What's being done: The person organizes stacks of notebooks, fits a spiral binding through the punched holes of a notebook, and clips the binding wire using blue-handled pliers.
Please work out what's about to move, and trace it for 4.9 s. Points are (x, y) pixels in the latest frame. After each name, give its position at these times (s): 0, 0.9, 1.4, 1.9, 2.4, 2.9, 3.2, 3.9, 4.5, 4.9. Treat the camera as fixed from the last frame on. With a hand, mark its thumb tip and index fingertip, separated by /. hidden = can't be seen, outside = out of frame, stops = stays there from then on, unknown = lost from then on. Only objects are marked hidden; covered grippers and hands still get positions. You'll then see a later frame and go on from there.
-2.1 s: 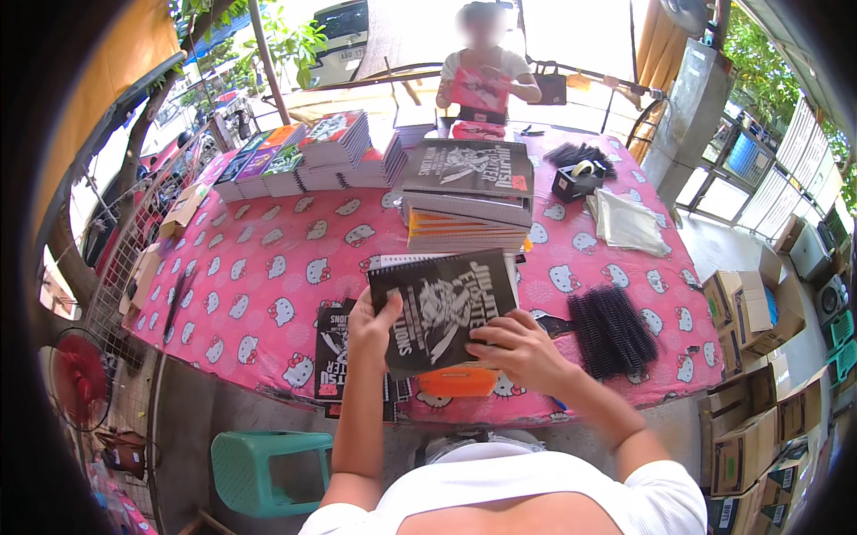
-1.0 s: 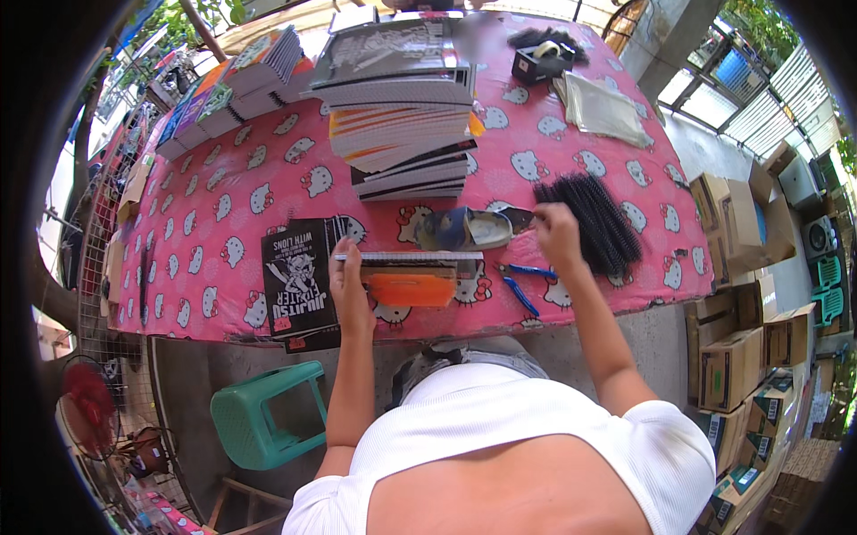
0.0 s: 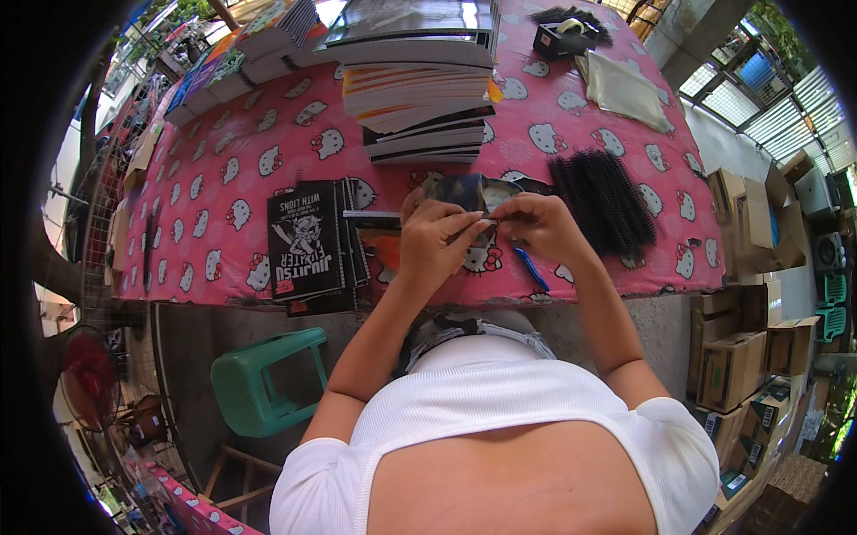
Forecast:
black Jiujitsu Fighter notebook: (399, 221) (401, 221) (396, 221) (400, 216) (399, 218) (394, 220) (386, 220) (404, 231) (424, 224) (433, 231)
worn blue shoe: (469, 191) (469, 191) (469, 191) (469, 191) (469, 191) (469, 191) (469, 191) (472, 199) (536, 182) (493, 158)
black spiral binding coil: (516, 217) (529, 214) (523, 223) (524, 217) (521, 220) (517, 217) (502, 214) (500, 228) (500, 222) (465, 218)
left hand: (480, 226)/(475, 217) (486, 227)/(480, 221) (486, 230)/(480, 222) (490, 217)/(477, 201) (484, 223)/(470, 213) (477, 219)/(469, 213) (468, 224)/(461, 218) (472, 228)/(449, 208) (470, 230)/(449, 214) (423, 224)/(399, 209)
right hand: (502, 230)/(494, 216) (511, 219)/(500, 207) (508, 225)/(497, 216) (506, 221)/(498, 203) (504, 224)/(505, 208) (498, 221)/(502, 208) (485, 217)/(487, 205) (490, 220)/(498, 182) (511, 209)/(501, 174) (480, 195)/(465, 162)

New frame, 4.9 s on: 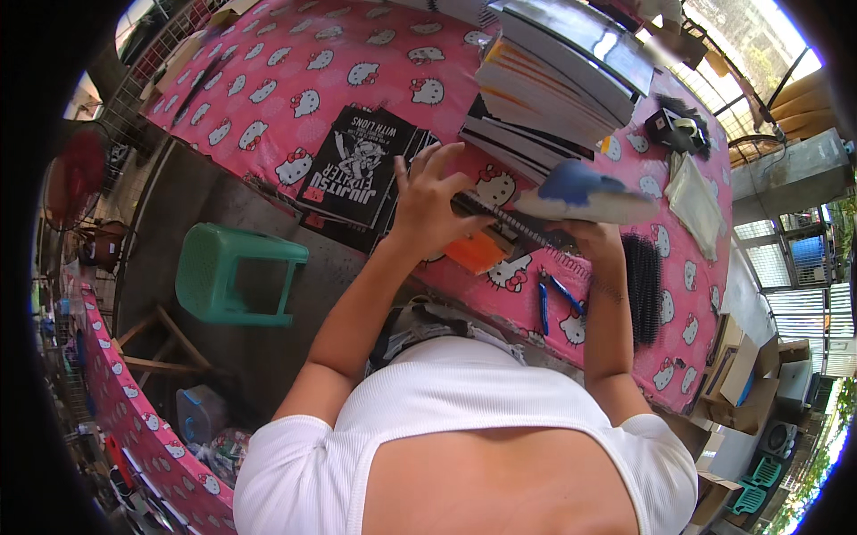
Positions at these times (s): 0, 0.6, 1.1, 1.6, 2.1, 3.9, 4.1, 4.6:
black Jiujitsu Fighter notebook: (498, 225) (487, 213) (482, 208) (476, 178) (461, 196) (348, 157) stops
black Jiujitsu Fighter notebook: (578, 37) (578, 37) (578, 37) (578, 37) (578, 37) (503, 177) (529, 216) (512, 223)
blue-handled pliers: (552, 294) (552, 294) (552, 294) (552, 294) (515, 285) (551, 297) stops
worn blue shoe: (587, 195) (509, 158) (479, 150) (541, 200) stops
black spiral binding coil: (525, 230) (499, 208) (491, 206) (482, 154) (505, 225) hidden hidden hidden
left hand: (484, 213)/(473, 186) (452, 190)/(445, 157) (431, 176)/(430, 149) (465, 135)/(441, 124) (479, 248)/(477, 233) (455, 152)/(459, 146) (478, 196)/(481, 172) (447, 195)/(447, 175)
right hand: (548, 217)/(550, 181) (521, 202)/(508, 164) (496, 186)/(494, 152) (548, 267)/(577, 245) (511, 298)/(528, 266) (568, 211)/(585, 196) (544, 251)/(549, 241) (538, 252)/(543, 246)

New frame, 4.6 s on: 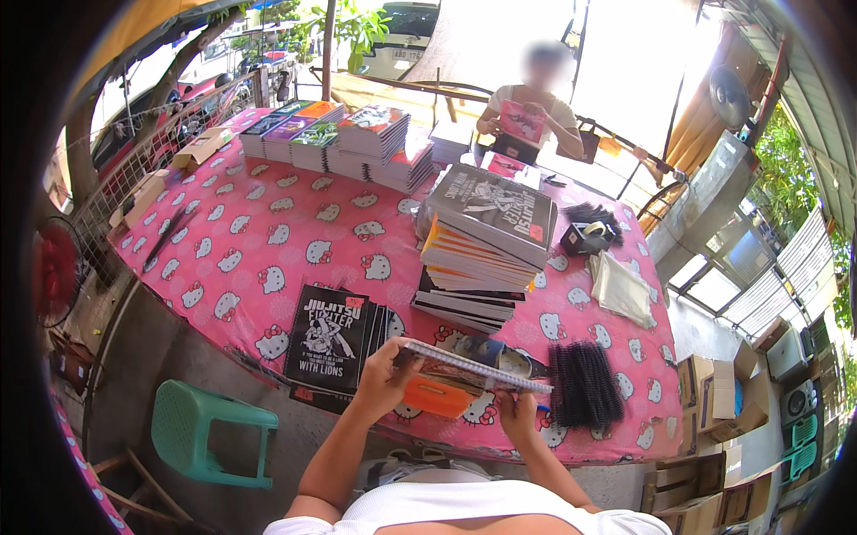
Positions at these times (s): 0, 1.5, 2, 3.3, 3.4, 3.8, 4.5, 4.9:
black Jiujitsu Fighter notebook: (471, 370) (440, 364) (441, 364) (438, 363) (435, 362) (439, 366) (444, 345) (431, 331)
black spiral binding coil: hidden (527, 384) (525, 380) (517, 382) (516, 383) (510, 379) (507, 362) (500, 366)
left hand: (420, 362)/(416, 347) (504, 389)/(500, 382) (506, 389)/(501, 381) (485, 383)/(481, 371) (485, 383)/(480, 372) (487, 382)/(482, 372) (483, 370)/(480, 370) (482, 362)/(481, 363)
right hand: (499, 388)/(501, 382) (519, 379)/(520, 371) (513, 380)/(511, 374) (506, 390)/(509, 378) (507, 387)/(512, 376) (501, 378)/(506, 370) (496, 378)/(503, 351) (491, 367)/(500, 350)

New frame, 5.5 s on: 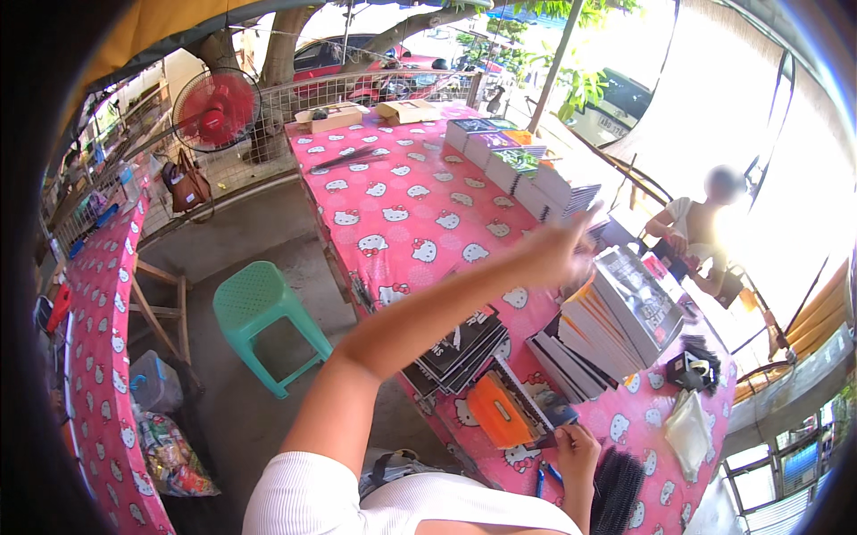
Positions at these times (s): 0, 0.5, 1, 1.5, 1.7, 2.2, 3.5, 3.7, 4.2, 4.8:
black Jiujitsu Fighter notebook: (524, 397) (536, 410) (533, 390) (531, 393) (535, 401) (541, 406) (530, 396) (530, 398) (531, 395) (533, 404)
worn blue shoe: (552, 405) hidden hidden hidden hidden hidden (590, 371) (582, 363) (560, 366) hidden
black spiral binding coil: (552, 431) (559, 435) hidden hidden hidden (553, 413) (542, 388) (541, 389) (544, 386) (555, 381)
left hand: (587, 262)/(596, 200) (557, 394)/(577, 360) (543, 414)/(544, 404) (540, 419)/(538, 401) (542, 422)/(540, 401) (541, 424)/(543, 397) (511, 371)/(509, 349) (507, 363)/(512, 350) (510, 357)/(511, 351) (535, 384)/(540, 376)
right hand: (553, 437)/(562, 430) (556, 433)/(565, 429) (556, 423)/(566, 421) (544, 405)/(554, 398) (544, 402)/(553, 395) (546, 399)/(553, 390) (556, 381)/(560, 372) (553, 378)/(555, 362) (561, 374)/(568, 362) (533, 379)/(547, 372)

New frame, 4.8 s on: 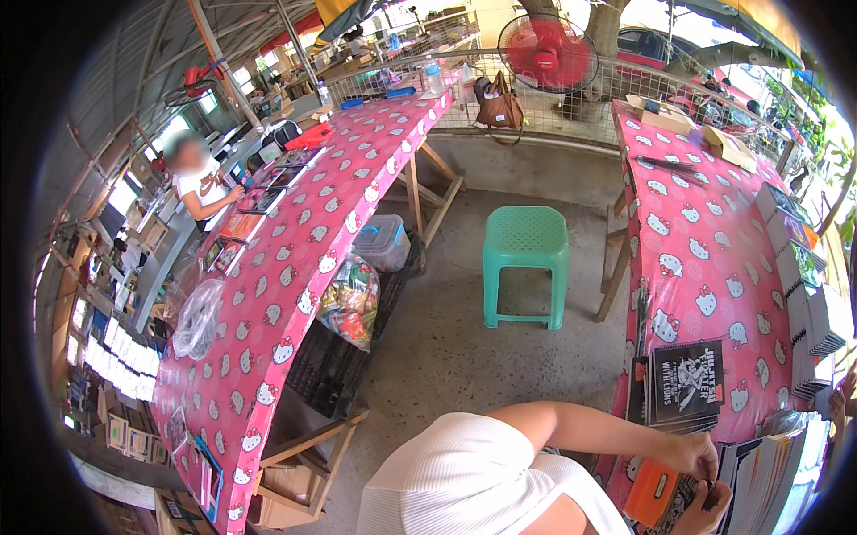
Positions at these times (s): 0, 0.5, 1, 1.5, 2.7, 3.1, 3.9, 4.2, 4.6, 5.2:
black Jiujitsu Fighter notebook: (687, 498) (683, 499) (682, 500) (681, 504) (691, 385) stops
black Jiujitsu Fighter notebook: hidden hidden hidden hidden hidden (724, 491) (680, 507) (673, 499) (676, 489) (695, 493)
left hand: (697, 482)/(706, 479) (697, 486)/(704, 477) (697, 488)/(703, 475) (693, 482)/(700, 471) (713, 411)/(726, 382) (729, 459)/(729, 459) (693, 480)/(716, 455) (679, 481)/(693, 444) (695, 445)/(706, 417) (664, 529)/(679, 524)
right hand: (702, 478)/(713, 480) (704, 481)/(708, 485) (704, 481)/(708, 482) (701, 487)/(702, 486) (782, 494)/(794, 484) outside (633, 534)/(644, 534) (620, 519)/(651, 534) outside outside

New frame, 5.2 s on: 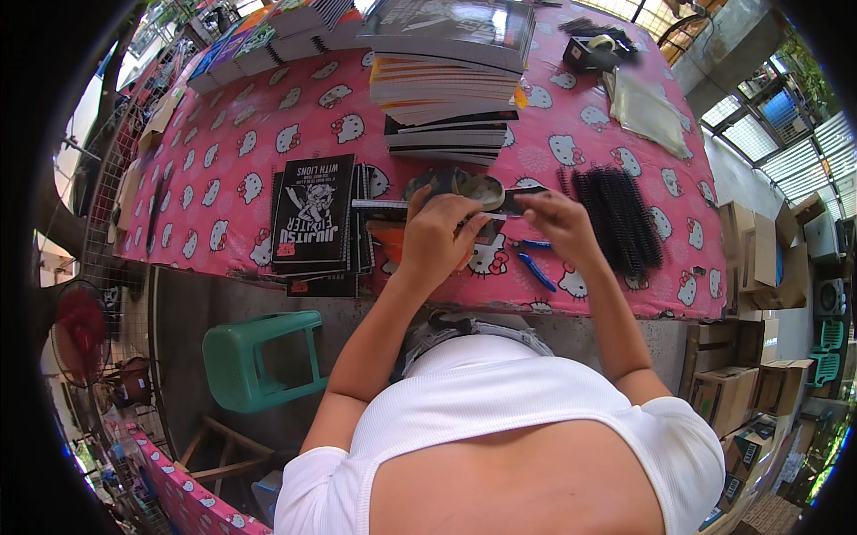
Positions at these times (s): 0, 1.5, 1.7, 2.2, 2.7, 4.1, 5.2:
black Jiujitsu Fighter notebook: (415, 211) (411, 223) (420, 218) (431, 216) (431, 215) (436, 221) (355, 187)
worn blue shoe: (458, 189) (458, 189) (458, 189) (486, 183) (444, 177) (428, 166) (417, 207)
black spiral binding coil: (533, 214) (503, 226) (503, 225) (500, 215) (499, 217) (458, 211) (367, 161)
left hand: (482, 222)/(479, 201) (472, 233)/(468, 214) (479, 229)/(464, 199) (478, 223)/(458, 212) (478, 225)/(457, 210) (411, 211)/(380, 190) (346, 186)/(319, 186)
right hand: (528, 215)/(524, 200) (504, 222)/(503, 214) (485, 201)/(482, 178) (527, 198)/(514, 186) (485, 205)/(479, 189) (467, 184)/(452, 155) (519, 253)/(526, 220)

